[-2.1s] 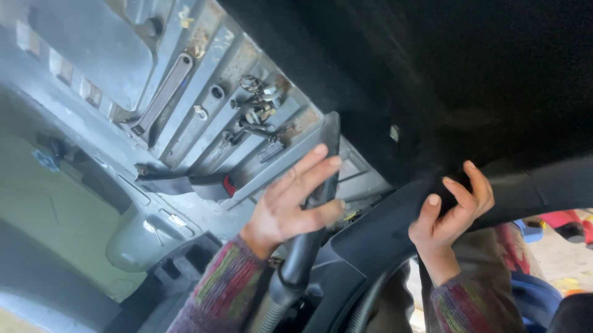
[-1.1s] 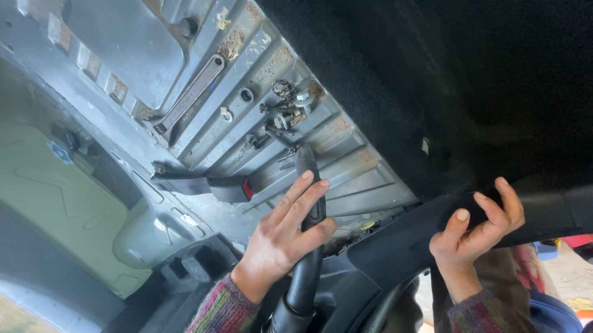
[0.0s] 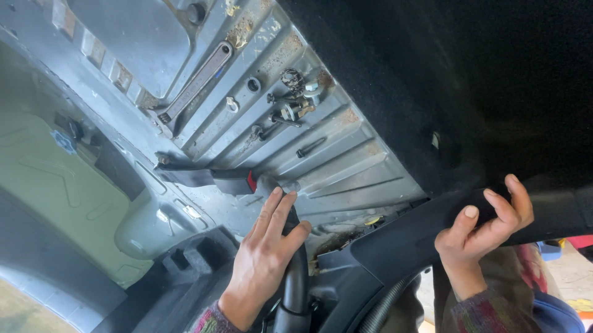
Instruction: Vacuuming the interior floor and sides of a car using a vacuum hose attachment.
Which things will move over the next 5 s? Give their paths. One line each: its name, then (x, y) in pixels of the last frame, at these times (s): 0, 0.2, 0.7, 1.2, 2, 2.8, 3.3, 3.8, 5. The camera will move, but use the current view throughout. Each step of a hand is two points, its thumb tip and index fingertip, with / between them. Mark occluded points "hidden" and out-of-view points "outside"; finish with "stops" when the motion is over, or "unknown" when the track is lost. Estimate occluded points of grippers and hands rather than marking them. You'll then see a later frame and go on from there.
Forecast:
black vacuum nozzle with grey ribbed hose: (296, 276) (298, 272) (313, 227) (337, 223) (342, 165) (311, 199) (410, 241) (415, 256) (447, 265)
left hand: (293, 241)/(304, 227) (305, 245)/(314, 236) (344, 196)/(348, 192) (383, 202)/(387, 196) (389, 121)/(388, 112) (340, 176)/(342, 170) (416, 254)/(425, 252) (420, 267)/(432, 267) (459, 278)/(465, 276)
right hand: (468, 206)/(486, 193) (472, 205)/(491, 192) (470, 206)/(489, 194) (476, 208)/(494, 197) (469, 211)/(487, 201) (471, 211)/(486, 200) (475, 212)/(490, 197) (476, 216)/(501, 204) (484, 230)/(511, 220)

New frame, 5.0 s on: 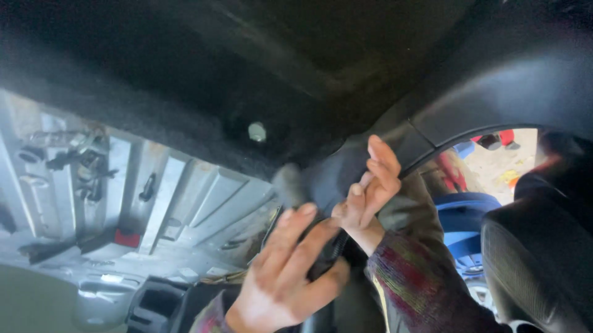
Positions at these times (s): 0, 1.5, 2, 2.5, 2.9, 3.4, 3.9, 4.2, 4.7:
black vacuum nozzle with grey ribbed hose: (317, 264) (355, 279) outside (334, 287) (361, 277) outside outside outside outside
left hand: (333, 270)/(335, 267) (348, 243)/(356, 234) (337, 311)/(343, 297) (374, 320)/(373, 305) outside/(403, 317) outside outside outside outside
right hand: (357, 189)/(375, 168) (452, 122)/(466, 115) (475, 115)/(499, 96) outside (420, 97)/(442, 65) (471, 183)/(488, 162) (467, 163)/(480, 145) (465, 159)/(479, 140) (464, 169)/(480, 148)

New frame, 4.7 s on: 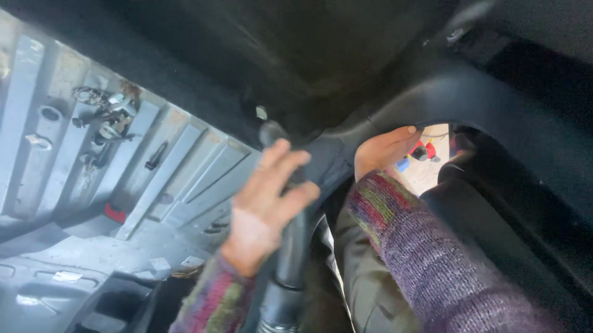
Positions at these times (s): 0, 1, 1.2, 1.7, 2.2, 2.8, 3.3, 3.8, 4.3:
black vacuum nozzle with grey ribbed hose: (293, 242) (262, 241) (208, 216) (200, 241) outside outside (83, 201) (77, 191) (136, 215)
left hand: (293, 196)/(298, 190) (274, 188)/(275, 189) (250, 186)/(254, 181) (191, 170)/(199, 163) outside outside (72, 108)/(91, 102) (105, 129)/(93, 118) (172, 157)/(171, 150)
right hand: (412, 126)/(419, 121) (409, 123)/(415, 120) (409, 128)/(416, 124) (403, 128)/(410, 126) (399, 129)/(407, 124) (396, 128)/(402, 121) (397, 127)/(403, 122) (396, 125)/(406, 122) (392, 124)/(406, 121)

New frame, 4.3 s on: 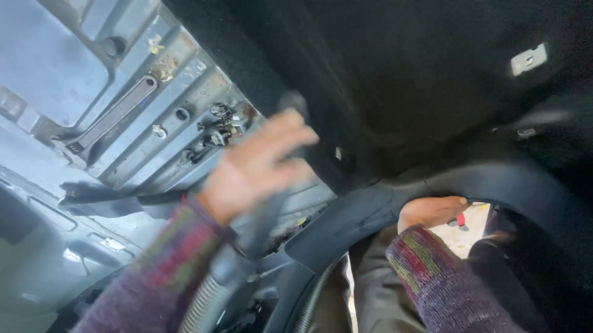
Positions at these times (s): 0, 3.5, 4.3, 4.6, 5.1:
black vacuum nozzle with grey ribbed hose: (259, 222) (352, 272) (454, 21) (393, 37) (323, 66)
left hand: (296, 181)/(301, 176) outside outside outside outside
right hand: (452, 182)/(466, 184) (335, 246)/(338, 214) outside outside outside

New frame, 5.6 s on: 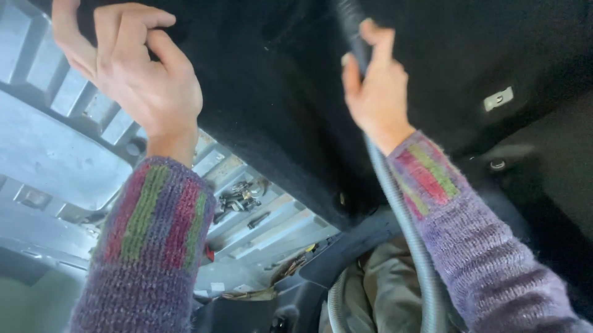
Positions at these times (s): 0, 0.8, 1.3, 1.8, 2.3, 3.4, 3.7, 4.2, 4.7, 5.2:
black vacuum nozzle with grey ribbed hose: (375, 139) (357, 143) (356, 119) (360, 86) (353, 71) (383, 127) (381, 114) (316, 76) (323, 19) outside
left hand: (142, 44)/(167, 35) (144, 35)/(167, 25) (143, 44)/(167, 38) (146, 41)/(170, 34) (146, 40)/(169, 37) (138, 35)/(163, 32) (140, 34)/(164, 28) (133, 37)/(155, 26) (130, 36)/(150, 32) (133, 45)/(150, 37)
right hand: (344, 62)/(357, 34) (339, 93)/(350, 64) (346, 98)/(355, 73) (338, 94)/(348, 64) (341, 76)/(354, 52) (345, 69)/(356, 42) (345, 50)/(358, 26) (306, 77)/(316, 45) (298, 38)/outside (255, 42)/outside

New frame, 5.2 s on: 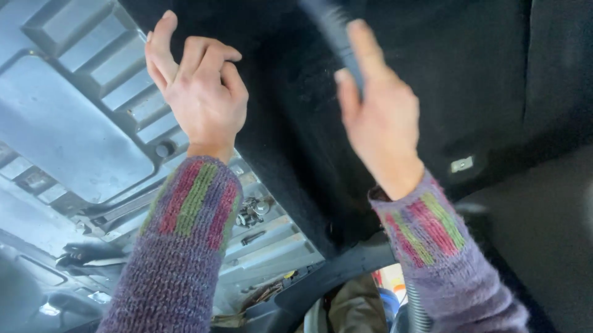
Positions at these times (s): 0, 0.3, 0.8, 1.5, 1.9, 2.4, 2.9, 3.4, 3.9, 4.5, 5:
black vacuum nozzle with grey ribbed hose: (352, 65) (376, 63) (357, 51) (361, 42) (380, 58) (350, 54) (337, 33) (341, 42) (350, 55) (469, 136) (374, 130)
left hand: (222, 70)/(238, 68) (218, 71)/(235, 68) (221, 71)/(236, 71) (223, 70)/(237, 68) (214, 73)/(231, 70) (216, 77)/(230, 74) (217, 76)/(233, 73) (217, 71)/(232, 71) (215, 73)/(235, 73) (215, 70)/(240, 74) (210, 74)/(237, 76)
right hand: (327, 92)/(339, 42) (338, 73)/(357, 19) (361, 66)/(367, 5) (358, 54)/(379, 17) (365, 58)/(380, 16) (335, 59)/(352, 19) (332, 36)/(345, 20) (339, 56)/(346, 8) (346, 73)/(363, 28) (459, 36)/(473, 28) (417, 41)/(430, 33)

